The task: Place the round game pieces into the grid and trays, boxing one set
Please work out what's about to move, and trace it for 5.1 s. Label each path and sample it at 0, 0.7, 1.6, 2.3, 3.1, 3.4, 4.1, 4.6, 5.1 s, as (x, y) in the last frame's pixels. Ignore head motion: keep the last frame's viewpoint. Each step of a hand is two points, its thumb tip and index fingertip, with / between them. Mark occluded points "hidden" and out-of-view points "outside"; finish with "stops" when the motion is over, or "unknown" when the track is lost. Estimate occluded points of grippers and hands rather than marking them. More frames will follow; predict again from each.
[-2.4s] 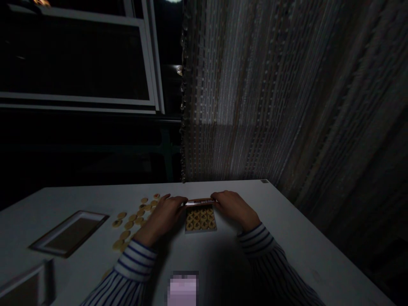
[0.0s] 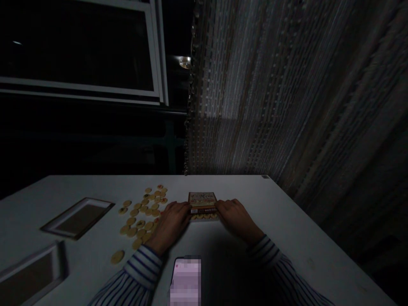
left hand: (189, 215)/(194, 210) (189, 218)/(193, 212) (188, 219)/(194, 215) (189, 220)/(195, 215) (189, 222)/(194, 216) (192, 224)/(195, 213) stops
right hand: (220, 210)/(216, 207) (221, 214)/(216, 211) (221, 216)/(216, 213) (220, 218)/(217, 214) (219, 219)/(218, 218) (218, 219)/(215, 215) (216, 220)/(212, 213) stops

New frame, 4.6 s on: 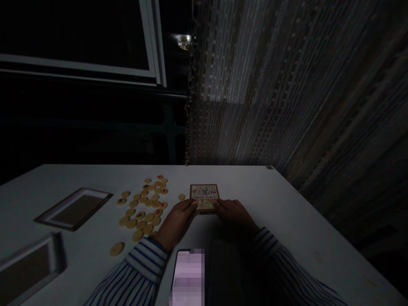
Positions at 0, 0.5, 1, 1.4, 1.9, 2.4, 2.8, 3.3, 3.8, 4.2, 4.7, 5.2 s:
left hand: (196, 214)/(200, 205) (196, 214)/(200, 205) (205, 196)/(205, 191) (207, 196)/(203, 186) (206, 196)/(203, 186) (203, 195)/(200, 186) (202, 196)/(201, 186) (204, 196)/(201, 186) (205, 196)/(204, 189) (200, 205)/(203, 204) (198, 205)/(201, 203) (194, 202)/(197, 200)
right hand: (218, 213)/(214, 205) (217, 211)/(212, 203) (217, 211)/(212, 205) (217, 211)/(212, 204) (212, 198)/(207, 188) (210, 197)/(208, 186) (207, 194)/(202, 185) (211, 194)/(209, 184) (213, 203)/(211, 192) (212, 203)/(211, 192) (217, 200)/(213, 196) (218, 196)/(216, 194)

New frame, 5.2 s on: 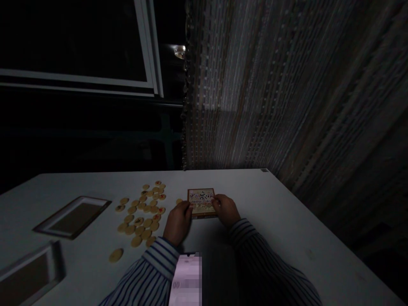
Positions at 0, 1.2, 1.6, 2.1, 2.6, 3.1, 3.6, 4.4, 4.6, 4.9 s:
left hand: (192, 206)/(194, 204) (191, 203)/(192, 198) (191, 200)/(189, 195) (194, 196)/(192, 193) (195, 195)/(193, 193) (195, 196)/(193, 193) (194, 196)/(193, 193) (196, 197)/(197, 193) (197, 198)/(198, 193) (196, 198)/(198, 196)

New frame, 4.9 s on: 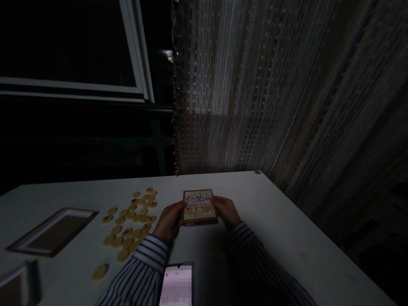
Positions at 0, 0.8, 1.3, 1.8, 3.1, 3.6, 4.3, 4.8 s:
printed game box lid: (199, 207) (203, 207) (211, 206) (221, 200) (246, 194) stops
left hand: (188, 205)/(190, 201) (191, 203)/(193, 205) (199, 203)/(201, 204) (210, 198)/(211, 199) (236, 191)/(235, 192) (239, 188)/(237, 191) (239, 189)/(237, 192) (237, 189)/(231, 185)
right hand: (210, 200)/(208, 198) (215, 201)/(212, 199) (223, 200)/(223, 199) (234, 195)/(234, 195) (256, 190)/(254, 190) (256, 188)/(255, 188) stops

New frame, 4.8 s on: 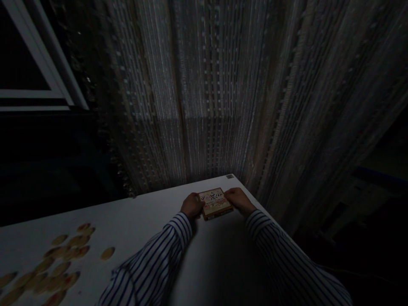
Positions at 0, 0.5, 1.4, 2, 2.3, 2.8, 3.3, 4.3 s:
left hand: (204, 203)/(199, 197) (204, 203)/(202, 196) (212, 212)/(206, 198) (210, 220)/(212, 205) (210, 218)/(212, 204) (209, 219)/(211, 204) (209, 217)/(210, 205) (212, 211)/(212, 209)
right hand: (225, 196)/(223, 197) (225, 195)/(223, 194) (218, 203)/(215, 194) (225, 216)/(219, 202) (225, 215)/(218, 201) (228, 215)/(221, 200) (226, 213)/(220, 201) (215, 210)/(213, 206)

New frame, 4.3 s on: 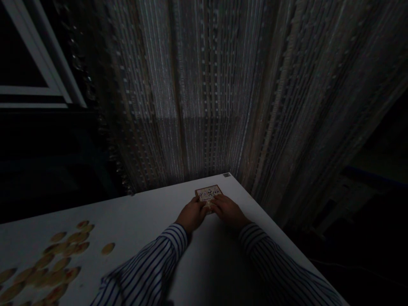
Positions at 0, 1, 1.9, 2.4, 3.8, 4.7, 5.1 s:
left hand: (210, 207)/(209, 205) (206, 203)/(204, 196) (206, 203)/(203, 195) (207, 202)/(204, 197) (208, 212)/(209, 204) stops
right hand: (213, 207)/(210, 202) (218, 200)/(216, 198) (219, 197)/(213, 189) (220, 201)/(216, 197) (225, 208)/(219, 201) stops

